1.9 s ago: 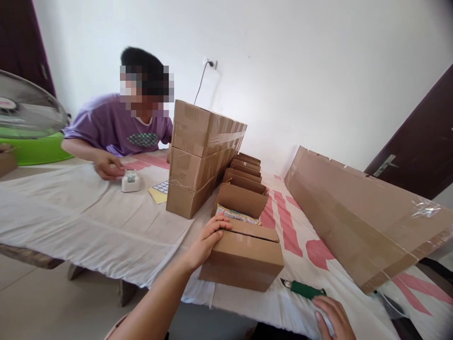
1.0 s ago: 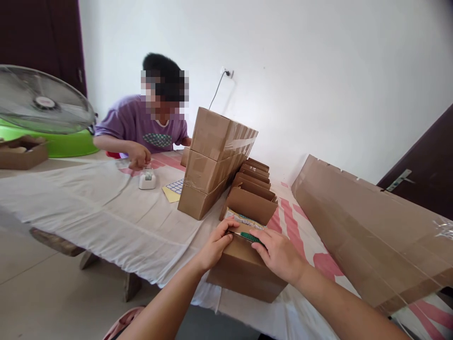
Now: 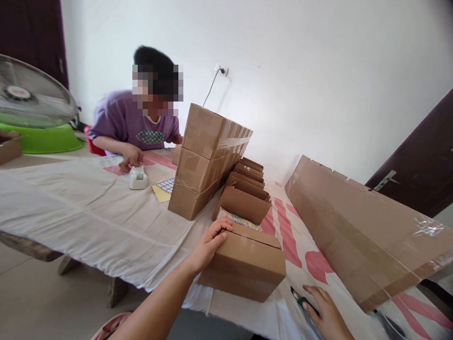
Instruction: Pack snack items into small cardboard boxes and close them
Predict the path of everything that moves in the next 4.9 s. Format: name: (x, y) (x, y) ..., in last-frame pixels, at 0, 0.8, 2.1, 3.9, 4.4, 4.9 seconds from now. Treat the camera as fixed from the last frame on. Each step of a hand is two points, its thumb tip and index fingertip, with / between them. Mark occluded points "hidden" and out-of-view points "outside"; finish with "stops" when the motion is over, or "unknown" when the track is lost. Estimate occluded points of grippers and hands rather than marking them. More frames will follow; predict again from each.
small brown cardboard box: (243, 262) (240, 265) (250, 262) (265, 281) (270, 276) (273, 278)
green utility knife: (305, 303) hidden hidden (332, 323) stops
left hand: (227, 232)/(231, 233) (228, 234)/(231, 233) (226, 250)/(230, 228) (240, 308)/(228, 291) (246, 303)/(239, 291) (242, 282)/(236, 286)
right hand: (306, 301)/(302, 289) (250, 241)/(248, 249) unknown

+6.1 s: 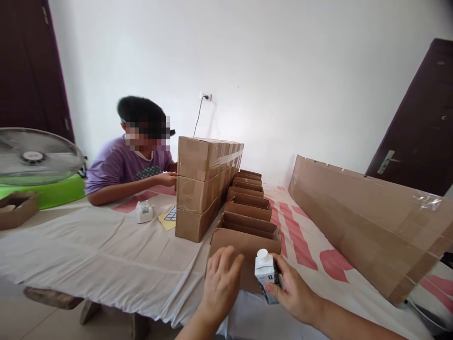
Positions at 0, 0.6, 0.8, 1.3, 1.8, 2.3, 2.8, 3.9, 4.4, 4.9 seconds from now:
small brown cardboard box: (245, 249) (240, 221) stops
green and white drink carton: (266, 275) (252, 275) (241, 247) (244, 217) (246, 267) (254, 294) (245, 299) (245, 272) (238, 259) (236, 257)
left hand: (233, 262)/(241, 255) (254, 289)/(244, 255) (231, 247)/(222, 229) (236, 216)/(226, 205) (228, 264)/(227, 239) (241, 280)/(241, 276) (239, 271)/(240, 284) (237, 287)/(240, 264) (227, 269)/(231, 249) (234, 271)/(235, 269)
right hand: (265, 284)/(263, 258) (250, 296)/(250, 254) (258, 261)/(258, 234) (259, 223)/(262, 209) (249, 292)/(256, 262) (255, 314)/(259, 285) (248, 319)/(252, 287) (253, 285)/(249, 261) (249, 265)/(250, 254) (248, 267)/(246, 267)

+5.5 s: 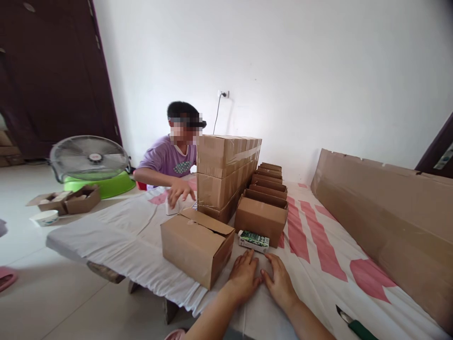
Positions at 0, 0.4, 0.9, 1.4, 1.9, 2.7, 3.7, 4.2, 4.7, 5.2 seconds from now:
green utility knife: (357, 326) (357, 326) (357, 326) hidden hidden hidden hidden hidden (372, 335) (297, 258)
small brown cardboard box: (197, 246) (197, 246) (197, 246) (215, 256) (297, 284) (288, 293) (289, 294) (296, 293) (294, 295) (293, 297)
left hand: (258, 279)/(259, 260) (259, 272)/(265, 270) (258, 298)/(271, 294) (251, 300)/(265, 296) outside/(302, 331) (246, 249)/(269, 255) (260, 259)/(261, 246) (268, 274)/(271, 255) stops

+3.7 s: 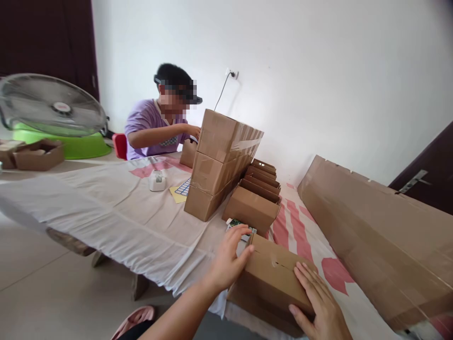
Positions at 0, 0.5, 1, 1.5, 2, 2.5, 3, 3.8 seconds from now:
green utility knife: hidden hidden (332, 321) (288, 252) (277, 256) (319, 279) (295, 266) (336, 291)
left hand: (251, 248)/(252, 237) (257, 263)/(261, 246) (257, 261)/(261, 245) (257, 261)/(261, 244) (256, 262)/(260, 243) (256, 262)/(259, 242) (256, 260)/(259, 240) (257, 259)/(258, 237)
right hand: (294, 300)/(296, 268) (315, 310)/(311, 280) (332, 314)/(328, 302) (300, 258)/(287, 244) (288, 260)/(277, 249) (330, 282)/(315, 271) (305, 272)/(291, 259) (336, 299)/(330, 284)

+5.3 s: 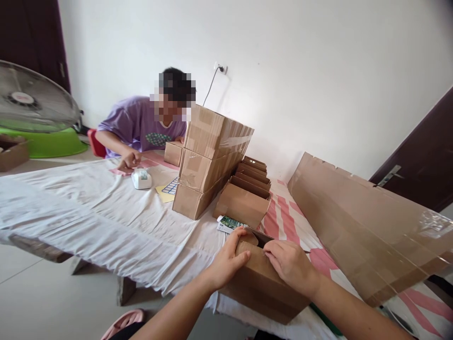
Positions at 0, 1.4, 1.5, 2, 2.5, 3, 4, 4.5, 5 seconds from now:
left hand: (248, 253)/(248, 233) (248, 254)/(252, 244) (249, 255)/(253, 244) (250, 258)/(253, 243) stops
right hand: (269, 250)/(265, 257) (271, 248)/(264, 246) (269, 250)/(262, 246) (269, 247)/(264, 246) (269, 244)/(267, 248) (268, 243)/(264, 247) outside/(317, 335) unknown

